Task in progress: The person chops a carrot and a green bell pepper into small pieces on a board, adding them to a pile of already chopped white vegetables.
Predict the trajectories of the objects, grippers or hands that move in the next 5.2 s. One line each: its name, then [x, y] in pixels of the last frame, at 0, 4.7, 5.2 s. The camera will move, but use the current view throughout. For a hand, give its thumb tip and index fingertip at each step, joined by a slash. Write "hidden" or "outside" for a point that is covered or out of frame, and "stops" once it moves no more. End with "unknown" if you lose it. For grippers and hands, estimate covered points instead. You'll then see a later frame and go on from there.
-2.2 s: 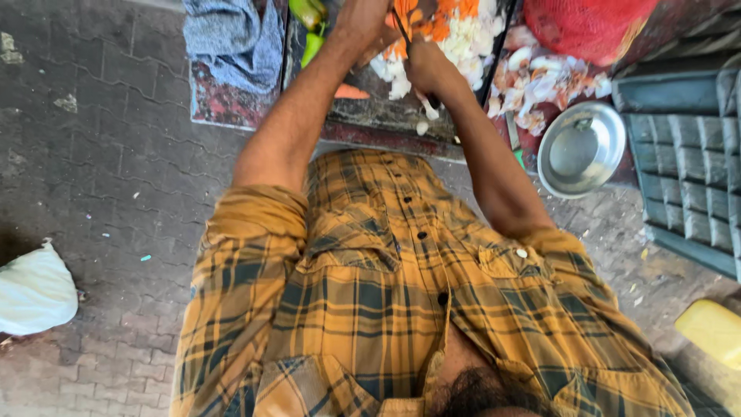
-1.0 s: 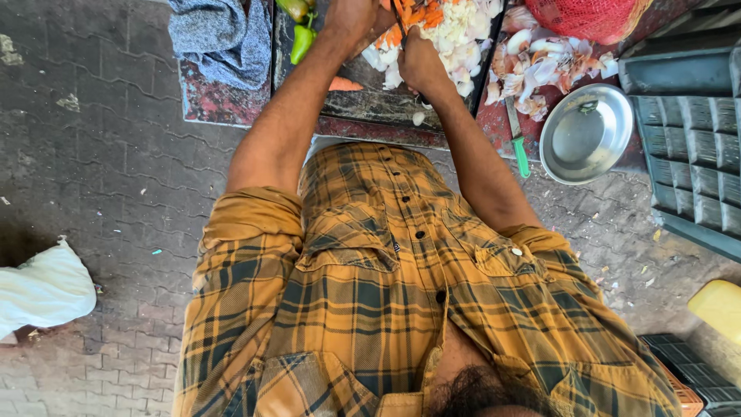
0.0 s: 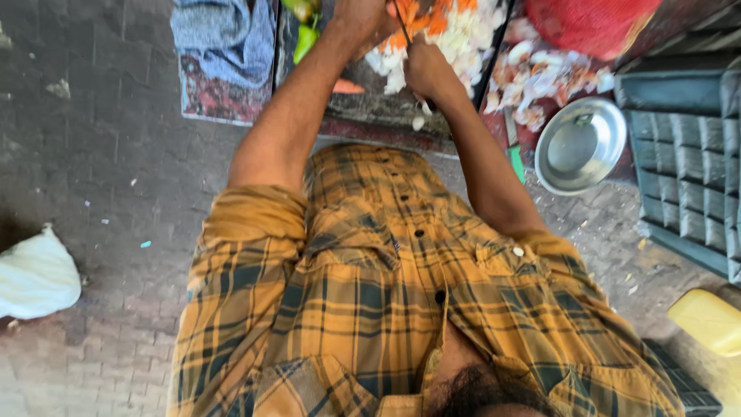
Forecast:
black-handled knife: [406, 35] [440, 52] [447, 65]
chopped carrot: [405, 12] [449, 18] [445, 47]
left hand: [388, 12]/[384, 6] [426, 40]/[426, 34] [372, 45]/[375, 8]
right hand: [408, 61]/[416, 49] [434, 69]/[446, 68] [436, 85]/[446, 85]

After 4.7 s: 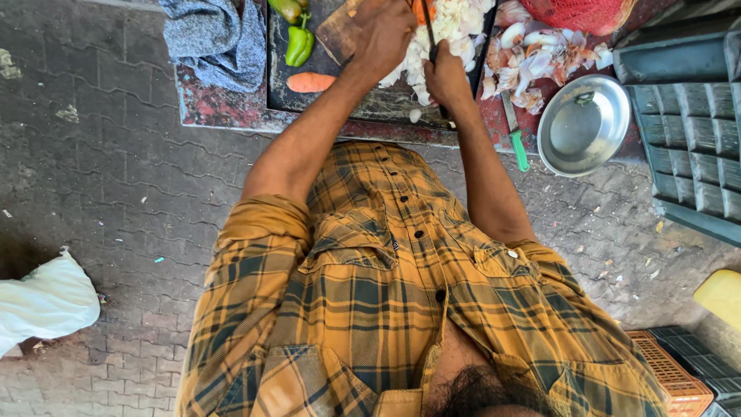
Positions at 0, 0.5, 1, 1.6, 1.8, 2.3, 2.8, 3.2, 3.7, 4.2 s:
black-handled knife: [432, 44] [440, 57] [444, 55] [447, 57] [443, 76] [447, 56] [409, 44] [404, 52] [416, 50] [435, 38]
bright green bell pepper: [299, 45] [299, 45] [299, 45] [306, 43] [317, 40] [347, 41] [381, 62] [383, 72] [398, 63] [407, 58]
chopped carrot: [421, 10] [420, 40] stops
left hand: [415, 33]/[415, 27] [362, 41]/[363, 5] [352, 49]/[348, 13] [303, 32]/[285, 29] [326, 54]/[305, 23] [350, 50]/[346, 22] [384, 70]/[389, 42] [390, 82]/[391, 57] [398, 63]/[391, 41] [416, 52]/[413, 40]
right hand: [427, 62]/[439, 59] [430, 77]/[440, 76] [432, 70]/[442, 70] [432, 68]/[443, 76] [426, 93]/[438, 99] [431, 66]/[441, 69] [394, 57]/[402, 46] [397, 67]/[404, 74] [408, 52]/[415, 58] [414, 46]/[415, 44]

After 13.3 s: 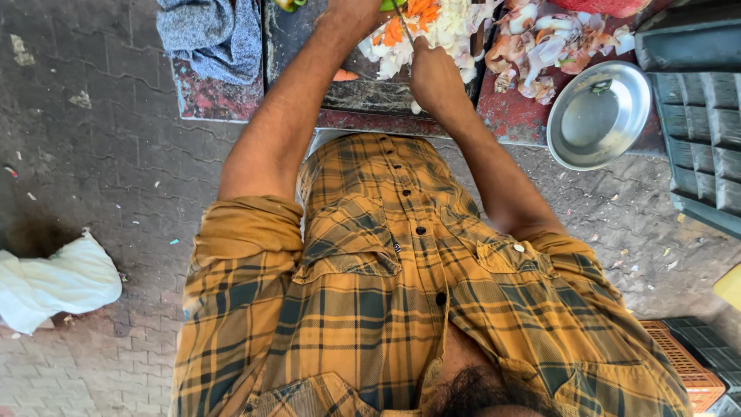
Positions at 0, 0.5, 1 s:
right hand: [415, 53]/[418, 46] [407, 41]/[410, 30] [414, 53]/[412, 39]

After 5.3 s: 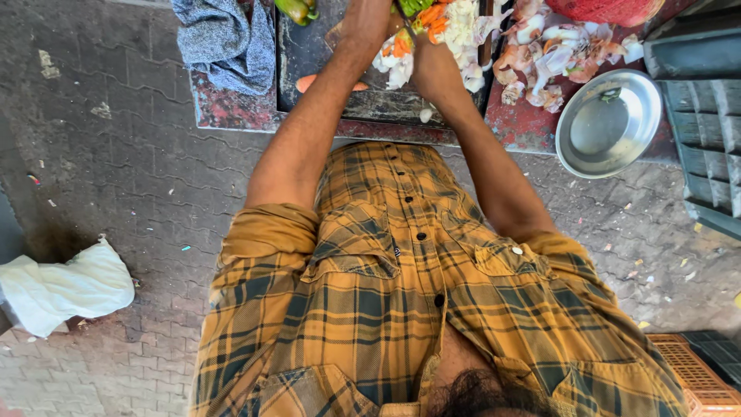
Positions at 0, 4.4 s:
bright green bell pepper: [413, 6] [463, 17]
olive-green bell pepper: [298, 10] [397, 25]
left hand: [392, 12]/outside [405, 31]/[399, 7]
right hand: [417, 53]/[419, 48] [409, 15]/[411, 9]

